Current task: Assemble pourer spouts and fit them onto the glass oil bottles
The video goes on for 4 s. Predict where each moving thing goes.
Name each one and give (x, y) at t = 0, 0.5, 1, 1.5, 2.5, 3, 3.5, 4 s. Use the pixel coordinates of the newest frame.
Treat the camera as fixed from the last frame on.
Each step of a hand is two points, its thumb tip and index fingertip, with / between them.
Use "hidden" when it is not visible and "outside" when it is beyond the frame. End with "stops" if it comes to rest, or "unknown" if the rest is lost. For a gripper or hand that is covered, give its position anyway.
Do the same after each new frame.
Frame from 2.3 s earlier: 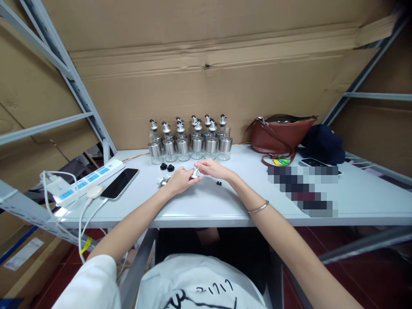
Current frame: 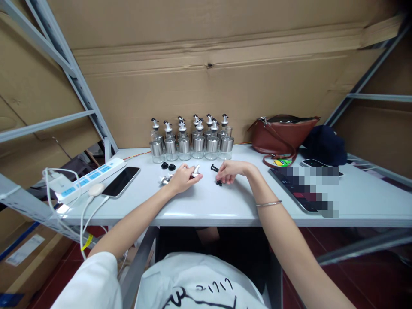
steel pourer spout: (196, 171) (197, 179) (199, 170) (194, 165) (194, 161) (188, 157) (189, 151) (192, 153)
black spout stopper: (193, 175) (194, 180) (195, 170) (191, 165) (189, 160) (183, 157) (154, 148) (155, 161)
left hand: (202, 176)/(197, 176) (205, 184)/(198, 181) (200, 175)/(196, 174) (196, 166)/(195, 166) (192, 164)/(190, 160) (185, 156)/(184, 155) (162, 147)/(160, 145) (160, 161)/(157, 158)
right hand: (215, 178)/(214, 179) (194, 181)/(204, 182) (198, 172)/(197, 174) (192, 170)/(191, 167) (191, 168)/(189, 163) (187, 160)/(190, 161) (192, 153)/(190, 151) (193, 157)/(192, 152)

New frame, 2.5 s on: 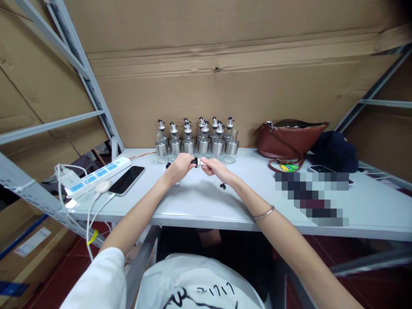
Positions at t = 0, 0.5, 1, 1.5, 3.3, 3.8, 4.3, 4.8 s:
steel pourer spout: (199, 162) (194, 158) (192, 153) (196, 155) (193, 167) (190, 173) (187, 186) (181, 186)
black spout stopper: (194, 161) (188, 158) (160, 149) (160, 161) (165, 165) stops
left hand: (196, 165)/(195, 162) (190, 157)/(189, 156) (167, 148)/(165, 146) (165, 161)/(162, 158) (193, 171)/(192, 166) (192, 175)/(189, 171) (188, 190)/(188, 182) (185, 195)/(187, 176)
right hand: (195, 170)/(193, 165) (192, 162)/(194, 162) (197, 155)/(195, 152) (198, 159)/(197, 153) (204, 163)/(206, 161) (252, 173)/(255, 170) (251, 173)/(256, 174) (207, 199)/(201, 193)

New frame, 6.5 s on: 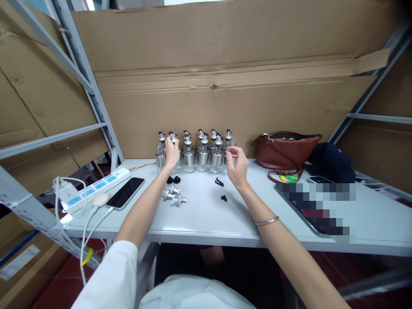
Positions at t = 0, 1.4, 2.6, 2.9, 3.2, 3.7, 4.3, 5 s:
glass oil bottle with steel sleeve: (175, 160) (207, 200) (206, 201) (200, 198) (180, 161) (177, 160) stops
steel pourer spout: (173, 138) (207, 171) (212, 163) (225, 160) (231, 171) (233, 174) (214, 162) (200, 171)
black spout stopper: hidden hidden (211, 169) (223, 164) (228, 175) (231, 179) (213, 169) (204, 176)
black plastic spout lever: (172, 133) (205, 163) hidden hidden (233, 162) (234, 166) (213, 152) (203, 163)
left hand: (179, 137)/(176, 133) (215, 178)/(213, 175) (215, 179)/(212, 169) (208, 173)/(205, 165) (179, 133)/(180, 133) (183, 142)/(181, 138) (181, 145)/(177, 138) (209, 174)/(203, 170)
right hand: (226, 151)/(226, 148) (206, 177)/(204, 165) (213, 158)/(211, 165) (229, 154)/(223, 160) (235, 165)/(230, 168) (236, 169)/(231, 172) (217, 154)/(210, 162) (202, 170)/(201, 163)

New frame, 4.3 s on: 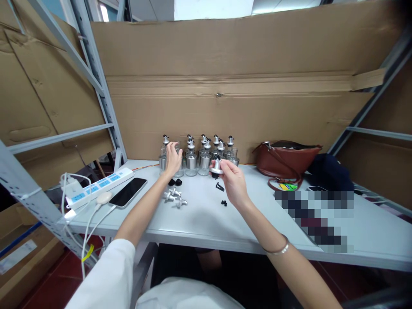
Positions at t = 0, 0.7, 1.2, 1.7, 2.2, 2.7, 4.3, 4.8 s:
steel pourer spout: (217, 167) (203, 174) (202, 177) (203, 178) (196, 174) (195, 174) (198, 176) (205, 182)
black spout stopper: (216, 173) (206, 180) (201, 183) (202, 183) (195, 179) (193, 179) (196, 181) (201, 183)
black plastic spout lever: (216, 157) (206, 168) (203, 171) (203, 172) (208, 171) (223, 182) (220, 185) (220, 185)
small black spout cap: hidden hidden hidden hidden (194, 167) (193, 167) (197, 169) (209, 178)
left hand: (184, 149)/(181, 142) (211, 178)/(205, 174) (208, 181)/(204, 180) (210, 183)/(207, 181) (205, 179)/(201, 177) (201, 177)/(197, 176) (204, 182)/(200, 180) (208, 188)/(204, 184)
right hand: (220, 160)/(213, 167) (204, 174)/(204, 167) (203, 174)/(198, 167) (201, 175)/(199, 169) (207, 169)/(207, 164) (221, 177)/(222, 174) (212, 177)/(213, 173) (204, 175)/(202, 172)

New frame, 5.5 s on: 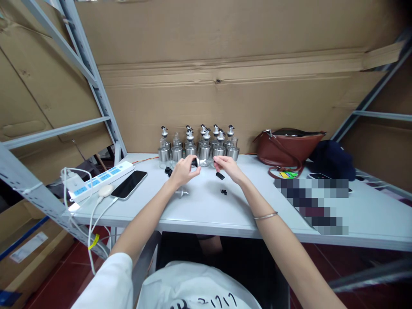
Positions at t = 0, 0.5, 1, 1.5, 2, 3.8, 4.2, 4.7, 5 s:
black spout stopper: (194, 163) (195, 164) (195, 164) (195, 164) (195, 164) (202, 168) (201, 167) (199, 164) (199, 165)
small black spout cap: (214, 160) (217, 181) (223, 189) (222, 190) (222, 191) stops
left hand: (202, 167)/(199, 161) (201, 167)/(199, 162) (202, 167)/(199, 163) (202, 167)/(199, 163) (202, 167)/(199, 164) (205, 173)/(202, 170) (204, 170)/(201, 168) (203, 165)/(201, 164) (202, 165)/(200, 163)
right hand: (208, 164)/(207, 162) (215, 181)/(214, 180) (218, 186)/(217, 185) (218, 187)/(217, 188) (218, 189)/(217, 189) (204, 167)/(199, 166) stops

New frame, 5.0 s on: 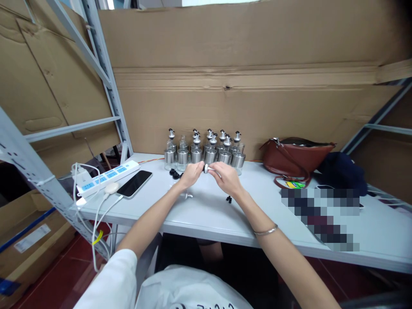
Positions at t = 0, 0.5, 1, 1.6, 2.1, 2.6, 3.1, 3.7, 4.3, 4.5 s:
steel pourer spout: (207, 168) (213, 170) (213, 171) (207, 169) (207, 166) (206, 167) (201, 165) (196, 166) (191, 163) (199, 161)
black spout stopper: (204, 168) (208, 168) (208, 170) (204, 167) (203, 166) (201, 166) (197, 163) (190, 165) (185, 161) (163, 152)
left hand: (208, 168)/(206, 167) (210, 173)/(210, 168) (210, 174)/(210, 169) (206, 170)/(204, 166) (207, 166)/(205, 164) (207, 168)/(204, 168) (200, 163)/(198, 160) (193, 165)/(191, 160) (183, 157)/(181, 153) (171, 151)/(167, 147)

